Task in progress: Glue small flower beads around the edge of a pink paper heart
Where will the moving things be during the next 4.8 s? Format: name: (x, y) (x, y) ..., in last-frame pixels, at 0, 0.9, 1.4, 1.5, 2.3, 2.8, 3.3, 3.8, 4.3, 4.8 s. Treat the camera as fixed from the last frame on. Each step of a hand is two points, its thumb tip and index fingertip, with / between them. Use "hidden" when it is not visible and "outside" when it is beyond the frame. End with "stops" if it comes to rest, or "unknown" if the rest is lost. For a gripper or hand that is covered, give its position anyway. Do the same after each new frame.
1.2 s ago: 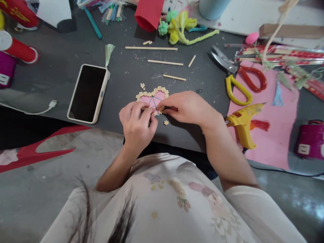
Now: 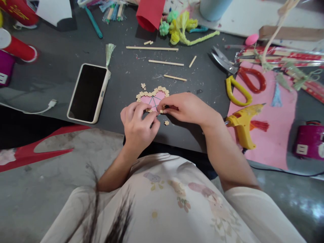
small cream flower bead piece: (161, 111) (162, 110) (161, 111) (161, 111) (162, 111) (162, 110) (164, 111) (176, 89) (177, 94) (173, 102)
left hand: (152, 118)/(159, 114) (152, 118)/(158, 115) (152, 118)/(158, 114) (151, 118)/(158, 115) (154, 116)/(157, 113) (153, 116)/(158, 113) (154, 116)/(158, 113) (155, 115)/(159, 111) (170, 106)/(175, 94) (178, 108)/(171, 99)
right hand: (166, 110)/(160, 113) (166, 110)/(160, 111) (167, 111)/(159, 110) (166, 111)/(159, 111) (165, 111)/(161, 111) (165, 110)/(161, 109) (167, 112)/(163, 112) (174, 92)/(174, 91) (179, 94)/(174, 97) (171, 115)/(174, 99)

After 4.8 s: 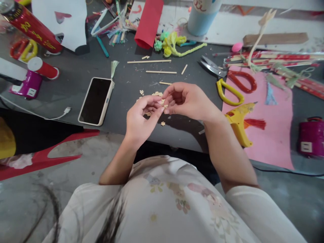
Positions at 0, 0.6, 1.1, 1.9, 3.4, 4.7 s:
yellow hot glue gun: (239, 119) (239, 119) (239, 119) (239, 119) hidden (197, 118)
small cream flower bead piece: (164, 103) (161, 108) (155, 108) (168, 119) (163, 119) (151, 114)
left hand: (168, 108)/(162, 101) (167, 108)/(158, 106) (155, 107)/(151, 107) (166, 120)/(165, 118) (161, 119)/(160, 118) (155, 117)/(148, 111)
right hand: (162, 114)/(165, 101) (166, 114)/(169, 106) (181, 93)/(185, 91) (248, 100)/(250, 93) unknown

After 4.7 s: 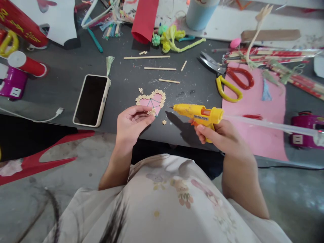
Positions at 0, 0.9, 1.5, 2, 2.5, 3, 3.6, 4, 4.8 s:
right hand: (195, 126)/(193, 129) (202, 128)/(191, 133) (204, 129)/(193, 134) stops

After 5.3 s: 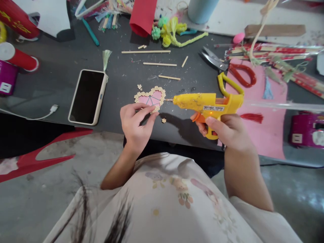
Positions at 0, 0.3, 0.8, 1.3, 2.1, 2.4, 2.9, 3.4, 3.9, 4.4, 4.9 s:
yellow hot glue gun: (208, 105) (197, 86) (180, 77) (176, 80) (174, 83) stops
right hand: (202, 118)/(195, 125) (185, 104)/(187, 105) (173, 96)/(175, 95) (171, 98)/(175, 100) (170, 100)/(175, 102) stops

